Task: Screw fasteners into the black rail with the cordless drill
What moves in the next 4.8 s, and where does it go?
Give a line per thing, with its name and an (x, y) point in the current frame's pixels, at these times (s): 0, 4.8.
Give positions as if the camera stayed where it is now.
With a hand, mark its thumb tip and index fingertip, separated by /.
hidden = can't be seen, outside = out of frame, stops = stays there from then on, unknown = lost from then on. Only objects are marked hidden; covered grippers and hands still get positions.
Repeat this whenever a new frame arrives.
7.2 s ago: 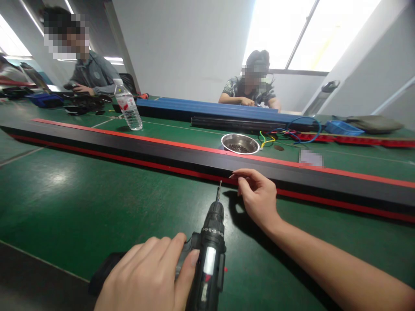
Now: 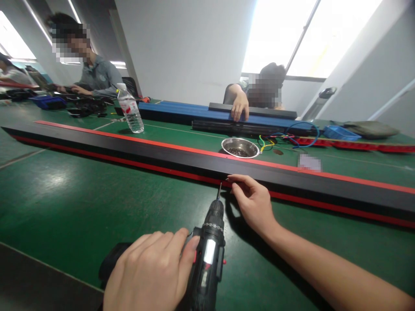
right hand: (233, 184)/(228, 178) (219, 183)/(216, 190)

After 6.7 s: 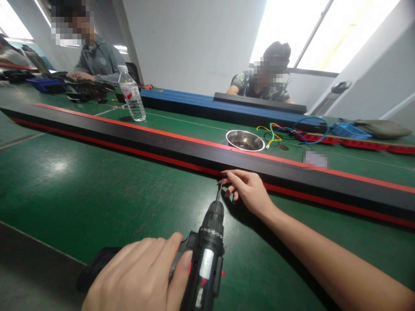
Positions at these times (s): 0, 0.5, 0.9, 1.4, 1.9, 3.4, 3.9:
black cordless drill: (206, 257) (209, 252) (212, 243) (211, 244) (207, 252) stops
left hand: (185, 257)/(180, 240) (192, 247)/(185, 238) (199, 235)/(191, 231) (196, 237)/(189, 228) (188, 247)/(183, 238) (190, 252)/(184, 239) (192, 253)/(183, 238)
right hand: (225, 172)/(219, 176) (245, 167)/(237, 171) (246, 166)/(238, 170) (242, 142)/(240, 144) (237, 145)/(239, 146) (226, 179)/(220, 175) (225, 183)/(218, 175)

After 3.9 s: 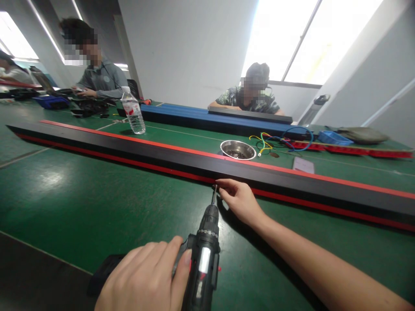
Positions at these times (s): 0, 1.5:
black cordless drill: (204, 257) (208, 245)
left hand: (189, 255)/(182, 243) (192, 238)/(187, 242)
right hand: (220, 191)/(213, 183) (234, 182)/(228, 178)

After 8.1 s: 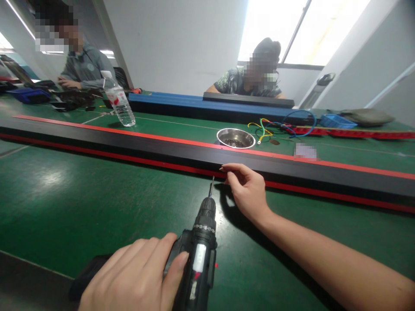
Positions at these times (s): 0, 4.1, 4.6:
right hand: (228, 173)/(221, 169) (214, 176)/(211, 181) (213, 175)/(209, 180)

